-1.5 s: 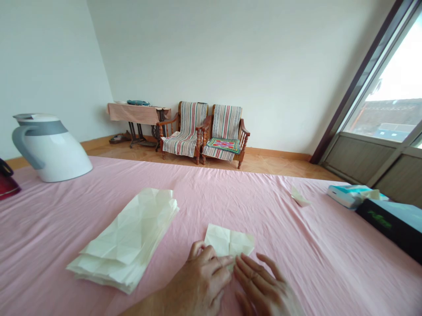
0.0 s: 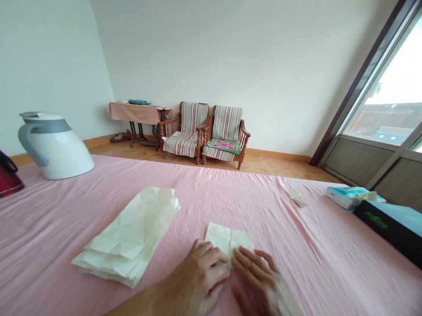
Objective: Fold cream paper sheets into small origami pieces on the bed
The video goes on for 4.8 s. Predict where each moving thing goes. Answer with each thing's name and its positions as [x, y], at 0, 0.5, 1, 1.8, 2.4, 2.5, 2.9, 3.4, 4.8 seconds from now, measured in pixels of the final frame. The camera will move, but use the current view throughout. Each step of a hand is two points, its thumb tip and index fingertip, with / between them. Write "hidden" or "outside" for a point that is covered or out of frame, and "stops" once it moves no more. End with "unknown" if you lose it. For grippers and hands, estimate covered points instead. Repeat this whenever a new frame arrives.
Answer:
left hand: [224, 283]/[234, 285] [198, 268]/[224, 265] [219, 261]/[220, 268] [223, 257]/[214, 256] [223, 257]/[221, 253] [223, 257]/[222, 253] [223, 257]/[225, 249] [220, 253]/[225, 240] [209, 240]/[208, 233]
right hand: [240, 277]/[229, 261] [244, 282]/[228, 269] [246, 279]/[228, 270] [245, 282]/[230, 280] [250, 291]/[229, 278] [250, 290]/[229, 278] [241, 283]/[229, 278] [242, 284]/[230, 279] [244, 282]/[227, 278]

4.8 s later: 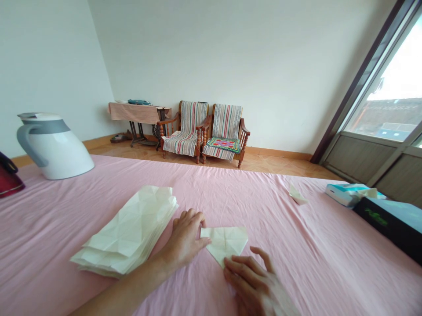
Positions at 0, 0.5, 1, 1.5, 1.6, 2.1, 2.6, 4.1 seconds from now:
left hand: [206, 237]/[205, 231] [220, 260]/[232, 263] [218, 265]/[235, 259] [218, 265]/[234, 260] [218, 267]/[233, 259] [223, 282]/[236, 261] [219, 284]/[232, 259] [222, 253]/[227, 230]
right hand: [239, 278]/[223, 275] [244, 280]/[223, 275] [245, 285]/[233, 291] [238, 283]/[221, 278] [237, 284]/[224, 286] [242, 270]/[227, 257] [254, 261]/[243, 244] [242, 241]/[237, 231]

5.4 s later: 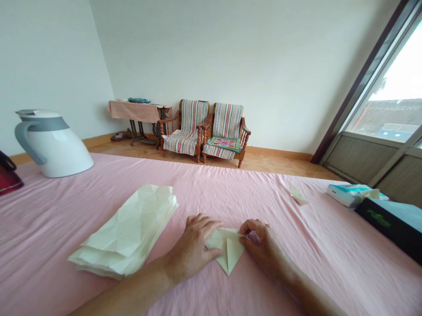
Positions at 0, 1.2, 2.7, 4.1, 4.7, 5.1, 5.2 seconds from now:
left hand: [220, 257]/[227, 228] [215, 239]/[223, 248] [213, 246]/[217, 249] [209, 257]/[208, 259] [205, 244]/[200, 249] [208, 242]/[214, 226] [206, 241]/[214, 230]
right hand: [245, 238]/[242, 240] [241, 241]/[232, 248] [244, 261]/[224, 248] [228, 260]/[224, 239] [249, 241]/[247, 241] [248, 241]/[242, 223] [248, 241]/[242, 223]

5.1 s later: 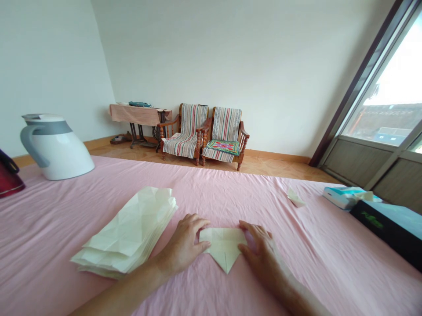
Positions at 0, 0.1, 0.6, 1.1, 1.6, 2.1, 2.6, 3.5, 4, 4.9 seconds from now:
left hand: [207, 243]/[213, 228] [205, 242]/[213, 231] [208, 236]/[208, 240] [211, 237]/[217, 247] [216, 257]/[209, 265] [202, 255]/[203, 261] [205, 255]/[201, 257] [204, 250]/[196, 253] [206, 249]/[196, 252] [217, 256]/[219, 262]
right hand: [246, 242]/[240, 224] [246, 242]/[240, 224] [245, 246]/[239, 222] [253, 245]/[241, 248] [243, 265]/[233, 267] [251, 262]/[247, 269] [243, 258]/[242, 263] [245, 249]/[248, 259] stops

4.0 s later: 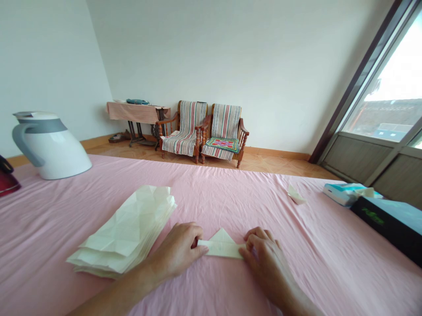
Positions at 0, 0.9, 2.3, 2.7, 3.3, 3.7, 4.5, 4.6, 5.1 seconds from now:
left hand: [205, 248]/[195, 251] [216, 255]/[219, 261] [222, 262]/[241, 255] [221, 261]/[239, 255] [220, 260]/[239, 254] [212, 260]/[229, 253] [204, 259]/[198, 262] [207, 256]/[199, 259] [208, 243]/[206, 253]
right hand: [245, 247]/[247, 257] [245, 247]/[246, 257] [252, 265]/[239, 261] [255, 272]/[236, 257] [248, 273]/[231, 260] [248, 274]/[228, 255] [253, 267]/[243, 255] [251, 263]/[238, 249] [240, 257]/[234, 246]

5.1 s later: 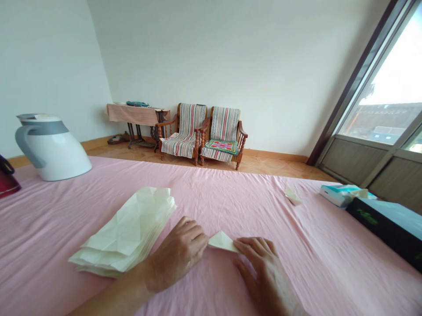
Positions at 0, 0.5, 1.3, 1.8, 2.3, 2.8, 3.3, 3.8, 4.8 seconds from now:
small folded cream paper: [222, 242] [223, 246] [224, 246] [223, 252] [225, 260] [225, 261] [226, 261] [224, 260] [220, 261]
left hand: [207, 242]/[205, 253] [211, 248]/[217, 248] [207, 258]/[223, 239] [213, 264]/[217, 264] [227, 307]/[222, 272] [215, 264]/[226, 261] [214, 264]/[228, 262] [216, 264]/[228, 262] [202, 251]/[194, 252]
right hand: [239, 256]/[232, 246] [246, 254]/[231, 246] [242, 259]/[233, 238] [237, 266]/[240, 274] [248, 262]/[247, 247] [254, 260]/[243, 252] [252, 262]/[241, 251] [246, 267]/[235, 252] [237, 273]/[236, 260]

